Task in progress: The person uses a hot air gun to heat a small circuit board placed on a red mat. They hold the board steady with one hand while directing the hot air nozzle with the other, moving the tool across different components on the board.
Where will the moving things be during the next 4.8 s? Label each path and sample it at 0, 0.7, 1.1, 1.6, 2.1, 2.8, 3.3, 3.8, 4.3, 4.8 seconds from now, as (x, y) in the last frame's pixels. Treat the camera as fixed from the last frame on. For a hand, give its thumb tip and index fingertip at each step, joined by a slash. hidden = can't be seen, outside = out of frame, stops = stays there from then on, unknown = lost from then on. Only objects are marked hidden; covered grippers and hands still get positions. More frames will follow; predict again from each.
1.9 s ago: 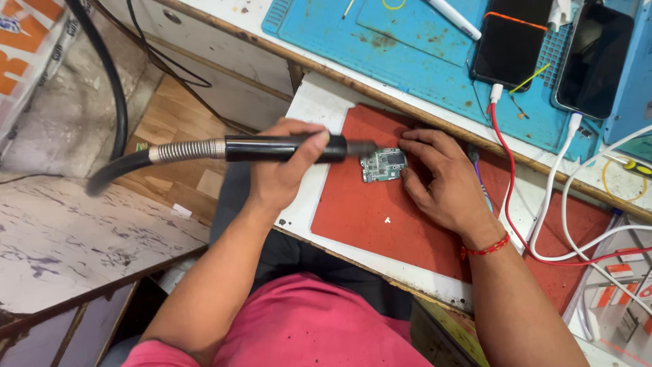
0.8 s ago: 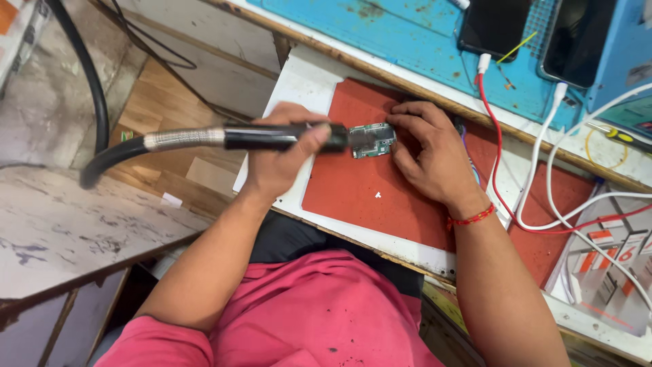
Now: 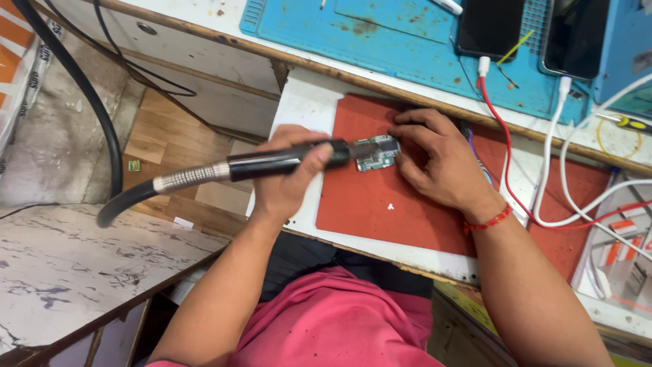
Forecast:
black hot air gun: (288, 161) (287, 170) (269, 161) (282, 174) (292, 168) (286, 163) (282, 161) (277, 157) (288, 169) (287, 172)
left hand: (327, 151)/(323, 141) (330, 172)/(329, 151) (310, 154)/(307, 140) (328, 173)/(323, 152) (336, 165)/(331, 147) (329, 155)/(317, 135) (326, 154)/(318, 134) (314, 147)/(311, 137) (332, 172)/(327, 149) (330, 167)/(323, 148)

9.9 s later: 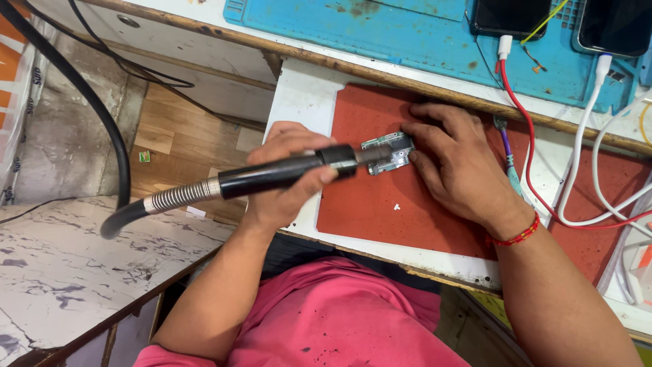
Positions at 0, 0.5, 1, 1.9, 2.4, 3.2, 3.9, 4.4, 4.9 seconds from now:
black hot air gun: (287, 172) (289, 169) (282, 161) (295, 176) (290, 171) (282, 160) (287, 168) (283, 160) (279, 162)
left hand: (337, 174)/(329, 146) (336, 167)/(327, 145) (323, 151)/(312, 131) (341, 178)/(331, 150) (337, 170)/(328, 149) (324, 150)/(313, 130) (334, 161)/(324, 141) (328, 152)/(316, 133) (325, 151)/(313, 131)

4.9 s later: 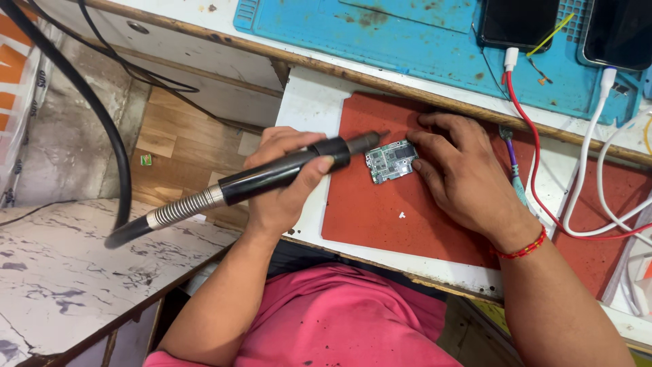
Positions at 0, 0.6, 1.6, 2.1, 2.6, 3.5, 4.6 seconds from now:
black hot air gun: (284, 171) (297, 185) (290, 178) (287, 178) (293, 187) (289, 184) (282, 174)
small green circuit board: (391, 161) (394, 155) (404, 160) (401, 157) (402, 151) (393, 158) (392, 162)
left hand: (330, 161)/(319, 141) (345, 186)/(336, 159) (336, 173)/(325, 148) (336, 179)/(331, 155) (341, 189)/(334, 161) (339, 187)/(330, 160) (327, 172)/(315, 145)
right hand: (416, 166)/(412, 135) (418, 163)/(415, 132) (429, 167)/(425, 136) (410, 181)/(409, 134) (412, 173)/(411, 128) (419, 165)/(416, 132) (422, 167)/(418, 138)

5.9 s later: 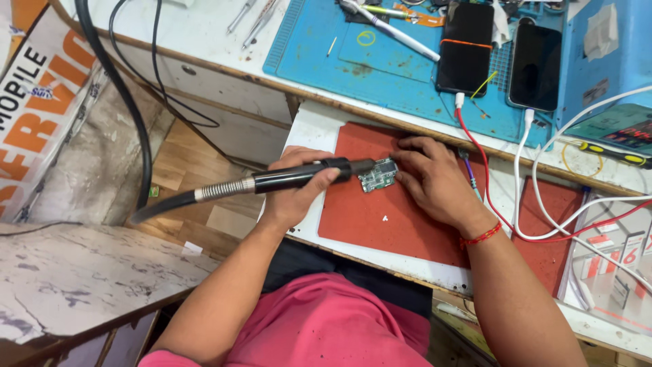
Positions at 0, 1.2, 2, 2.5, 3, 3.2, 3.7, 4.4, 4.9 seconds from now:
black hot air gun: (302, 176) (285, 185) (283, 178) (287, 178) (292, 183) (290, 179) (283, 182) (291, 184) (293, 186)
left hand: (335, 174)/(330, 159) (321, 189)/(319, 168) (316, 168)/(308, 154) (321, 170)/(312, 156) (330, 182)/(323, 165) (326, 174)/(317, 158) (317, 178)/(310, 165) (326, 179)/(319, 169) (330, 184)/(321, 171)
right hand: (399, 177)/(393, 153) (404, 184)/(391, 158) (399, 170)/(398, 148) (394, 177)/(389, 154) (391, 183)/(386, 158) (391, 183)/(387, 158) (398, 180)/(394, 155) (398, 191)/(396, 156) (405, 183)/(401, 156)

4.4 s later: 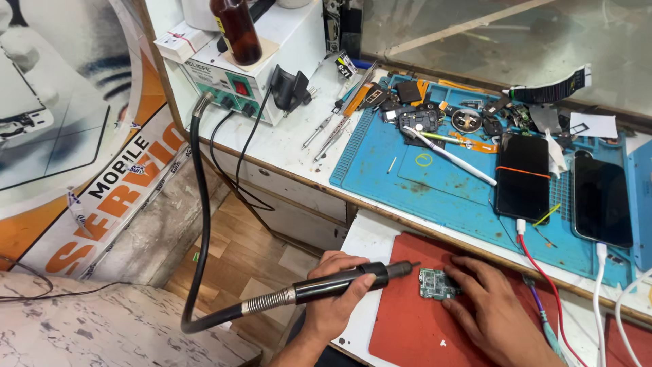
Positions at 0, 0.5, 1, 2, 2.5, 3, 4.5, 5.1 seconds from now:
black hot air gun: (340, 282) (342, 286) (343, 284) (335, 277) (341, 283) (349, 288) (341, 276) (350, 293)
small green circuit board: (439, 284) (438, 283) (434, 285) (425, 280) (426, 277) stops
left hand: (376, 284)/(368, 270) (380, 291)/(370, 273) (381, 288)/(376, 274) (370, 282)/(366, 266) (377, 289)/(373, 268) (385, 291)/(378, 267) (378, 281)/(369, 261) (384, 296)/(379, 274)
right hand: (448, 303)/(446, 265) (457, 296)/(451, 266) (452, 297)/(446, 268) (444, 292)/(441, 262) (447, 287)/(444, 259) (447, 288)/(445, 260) (438, 293)/(438, 260) (442, 298)/(435, 262)

